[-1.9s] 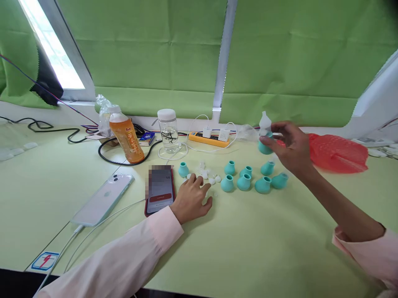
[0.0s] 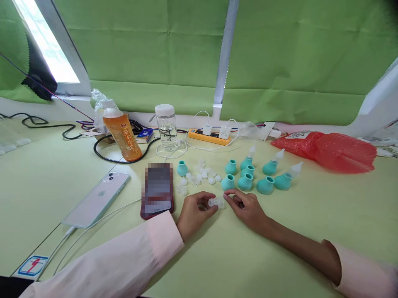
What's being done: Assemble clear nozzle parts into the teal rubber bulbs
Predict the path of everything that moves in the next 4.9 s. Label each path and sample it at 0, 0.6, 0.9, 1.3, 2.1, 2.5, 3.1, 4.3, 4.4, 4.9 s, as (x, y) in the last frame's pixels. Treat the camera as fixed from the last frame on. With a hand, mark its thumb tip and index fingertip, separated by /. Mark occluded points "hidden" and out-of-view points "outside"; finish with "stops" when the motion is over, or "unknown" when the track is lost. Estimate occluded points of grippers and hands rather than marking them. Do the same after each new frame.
clear nozzle connector: (216, 203) (215, 203) (216, 202) (216, 202) (216, 205) (217, 203) (218, 202) (222, 203) (227, 198) (236, 179)
left hand: (219, 206)/(217, 199) (220, 207)/(218, 199) (219, 206)/(218, 198) (220, 205)/(218, 198) (221, 208)/(221, 202) (222, 206)/(220, 199) (221, 207)/(219, 200) (222, 209)/(221, 196) (220, 208)/(218, 188) (215, 207)/(223, 194)
right hand: (226, 198)/(224, 198) (225, 206)/(220, 202) (226, 206)/(220, 198) (224, 208)/(220, 198) (223, 211)/(219, 203) (224, 209)/(220, 200) (224, 213)/(222, 195) (223, 210)/(223, 202) (227, 204)/(227, 194) (235, 184)/(234, 177)

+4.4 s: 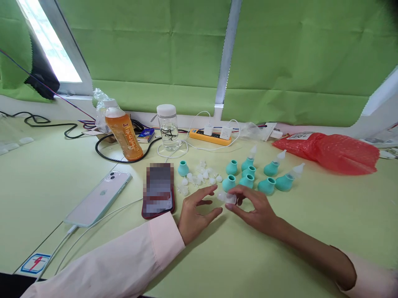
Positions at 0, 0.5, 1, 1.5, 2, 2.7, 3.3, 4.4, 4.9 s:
teal rubber bulb: (229, 184) (229, 184) (227, 188) (225, 191) (226, 208) (217, 214) (216, 213) (218, 215) (214, 208)
clear nozzle connector: (228, 199) (237, 180) (237, 191) (236, 196) (240, 198) (233, 213) (231, 208) (229, 211) (224, 201)
left hand: (221, 209)/(219, 188) (216, 208)/(224, 195) (220, 208)/(227, 188) (226, 203)/(228, 182) (229, 216)/(229, 205) (229, 221)/(226, 214) (232, 219)/(232, 211) (226, 217)/(227, 211) (222, 213)/(223, 208)
right hand: (229, 204)/(228, 195) (237, 185)/(235, 178) (238, 197)/(232, 189) (239, 202)/(231, 194) (240, 206)/(235, 196) (239, 225)/(228, 211) (233, 214)/(229, 213) (224, 204)/(234, 221) (232, 208)/(218, 202)

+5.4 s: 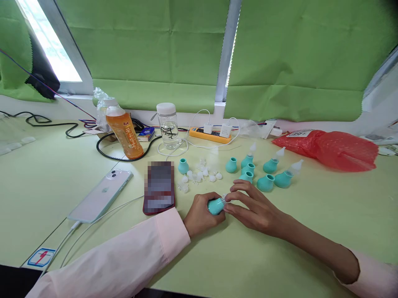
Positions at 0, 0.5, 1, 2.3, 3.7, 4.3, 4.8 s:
left hand: (223, 213)/(226, 207) (223, 210)/(224, 204) (233, 215)/(229, 206) (225, 201)/(223, 194) (224, 201)/(220, 192) (225, 204)/(222, 193) (227, 207)/(226, 196)
right hand: (231, 206)/(226, 212) (228, 205)/(224, 209) (229, 174)/(230, 178) (234, 200)/(228, 187) (227, 195)/(224, 191) (227, 177)/(222, 172) (223, 182)/(226, 189)

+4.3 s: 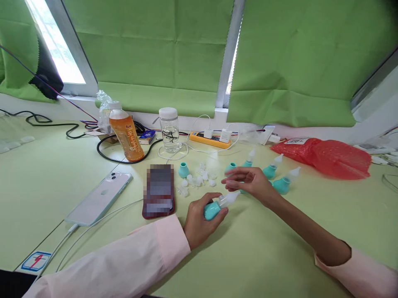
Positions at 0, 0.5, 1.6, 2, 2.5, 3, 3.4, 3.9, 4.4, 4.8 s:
teal rubber bulb: (212, 211) (214, 214) (234, 183) (229, 179) stops
clear nozzle connector: (223, 202) (225, 206) (238, 173) (233, 170) stops
translucent pointed nozzle tip: (233, 197) (234, 203) (242, 167) (235, 166) stops
clear nozzle connector: hidden hidden hidden hidden hidden hidden hidden hidden (197, 187) (209, 185)
left hand: (225, 210)/(222, 198) (227, 212)/(226, 201) (212, 200)/(215, 192) (219, 209)/(223, 213) (219, 208)/(224, 210) (218, 210)/(224, 210) (221, 218)/(229, 216) (225, 231)/(233, 230) (222, 227)/(230, 226) (218, 212)/(222, 211)
right hand: (227, 182)/(222, 177) (223, 187)/(226, 194) (238, 172)/(241, 167) (234, 170)/(233, 166) (236, 166)/(234, 170) (234, 167)/(232, 169) (233, 166)/(234, 159) (196, 188)/(192, 178) (198, 190)/(194, 185) (212, 190)/(210, 184)

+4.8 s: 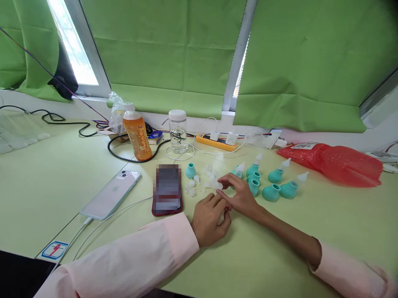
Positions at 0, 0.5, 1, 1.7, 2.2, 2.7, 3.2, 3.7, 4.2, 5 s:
clear nozzle connector: (217, 185) (230, 201) (232, 204) (233, 203) (233, 204) (233, 204) (232, 205) (232, 206) (232, 207) (228, 206)
left hand: (226, 212)/(230, 211) (206, 190)/(208, 191) (216, 196)/(221, 191) (229, 202)/(230, 190) (229, 206)/(234, 197) (226, 206)/(235, 202) (223, 206)/(235, 198) (233, 212)/(235, 202) (231, 212)/(234, 203) (231, 211)/(230, 205)
right hand: (220, 190)/(218, 184) (234, 207)/(232, 208) (233, 207)/(232, 204) (233, 208)/(234, 202) (234, 208)/(236, 202) (234, 208)/(236, 202) (235, 209)/(236, 202) (237, 207)/(236, 203) (235, 208)/(237, 204) (250, 195)/(251, 186)

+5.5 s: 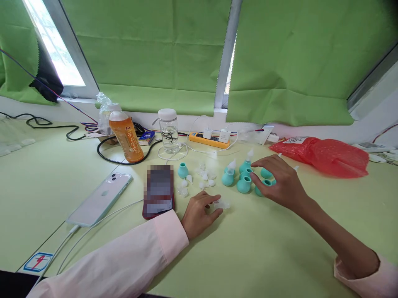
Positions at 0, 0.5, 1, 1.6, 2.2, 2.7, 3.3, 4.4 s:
teal rubber bulb: (244, 185) (243, 188) (240, 197) (239, 203) (237, 207) (238, 211) (213, 214) (214, 219)
clear nozzle connector: (221, 204) (220, 200) (219, 197) (223, 201) (226, 209) (228, 210) (210, 195) (227, 211)
left hand: (221, 210)/(222, 199) (221, 206)/(222, 196) (220, 203)/(222, 192) (223, 207)/(226, 198) (224, 212)/(232, 207) (225, 216)/(234, 210) (213, 202)/(217, 197) (227, 219)/(226, 214)
right hand: (251, 175)/(251, 171) (247, 188)/(249, 186) (239, 204)/(233, 195) (235, 202)/(232, 200) (236, 219)/(236, 214) (238, 227)/(233, 218) (231, 202)/(221, 188) (190, 182)/(189, 180)

